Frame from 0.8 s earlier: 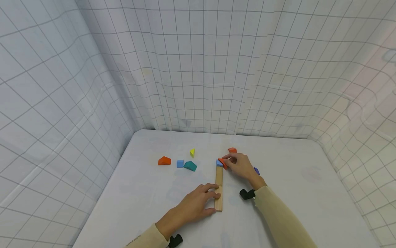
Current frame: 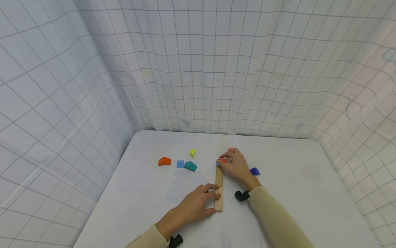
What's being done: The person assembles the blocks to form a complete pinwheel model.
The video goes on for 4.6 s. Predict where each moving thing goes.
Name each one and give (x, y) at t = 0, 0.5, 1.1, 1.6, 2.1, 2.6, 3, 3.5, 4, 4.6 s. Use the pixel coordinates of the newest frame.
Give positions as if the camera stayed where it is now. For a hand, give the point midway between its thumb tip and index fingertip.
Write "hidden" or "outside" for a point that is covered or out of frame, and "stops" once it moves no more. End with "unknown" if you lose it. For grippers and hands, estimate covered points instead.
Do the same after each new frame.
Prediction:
dark blue triangular block: (255, 172) (255, 172) (255, 172) (255, 172) (255, 172) (255, 172) (255, 172) (253, 171) (254, 172) (249, 165)
right hand: (213, 160) (213, 161) (213, 161) (214, 160) (219, 163) (224, 168) (237, 169) (244, 173) (244, 172) (240, 165)

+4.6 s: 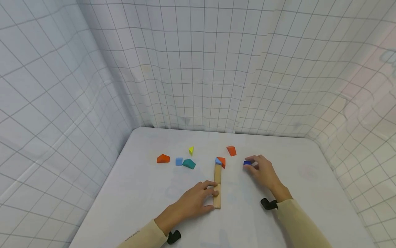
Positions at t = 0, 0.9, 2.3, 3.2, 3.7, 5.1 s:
dark blue triangular block: (247, 163) (236, 151) (221, 150) (220, 154) stops
right hand: (238, 163) (227, 152) (213, 151) stops

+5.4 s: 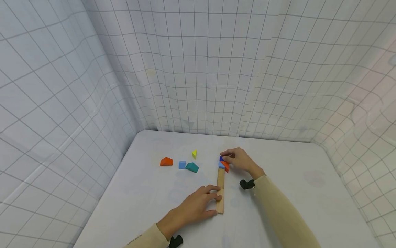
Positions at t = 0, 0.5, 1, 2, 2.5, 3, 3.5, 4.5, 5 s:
orange-red triangular block: hidden hidden (235, 155) (235, 153) (235, 153) (234, 152) (230, 153) (226, 154) (226, 154)
right hand: (215, 156) (222, 151) (229, 148) (227, 152) (228, 152) (229, 150) (225, 151) (221, 152) (221, 153)

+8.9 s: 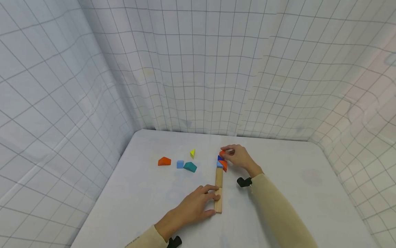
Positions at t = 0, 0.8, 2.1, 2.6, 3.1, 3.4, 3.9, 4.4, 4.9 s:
right hand: (216, 153) (217, 153) (216, 154) (216, 154) (217, 154) (219, 154) (222, 160) (219, 175) (214, 186)

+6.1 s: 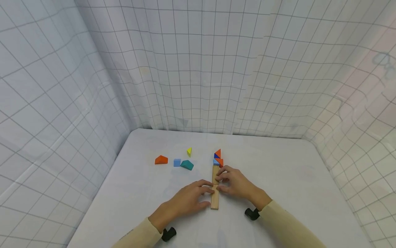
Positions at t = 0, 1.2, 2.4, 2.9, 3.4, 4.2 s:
yellow triangular block: (189, 151) (189, 150) (197, 154) (200, 153) (202, 153) (207, 155)
left hand: (206, 199) (186, 150) (190, 154) (193, 153) (195, 151) (202, 155)

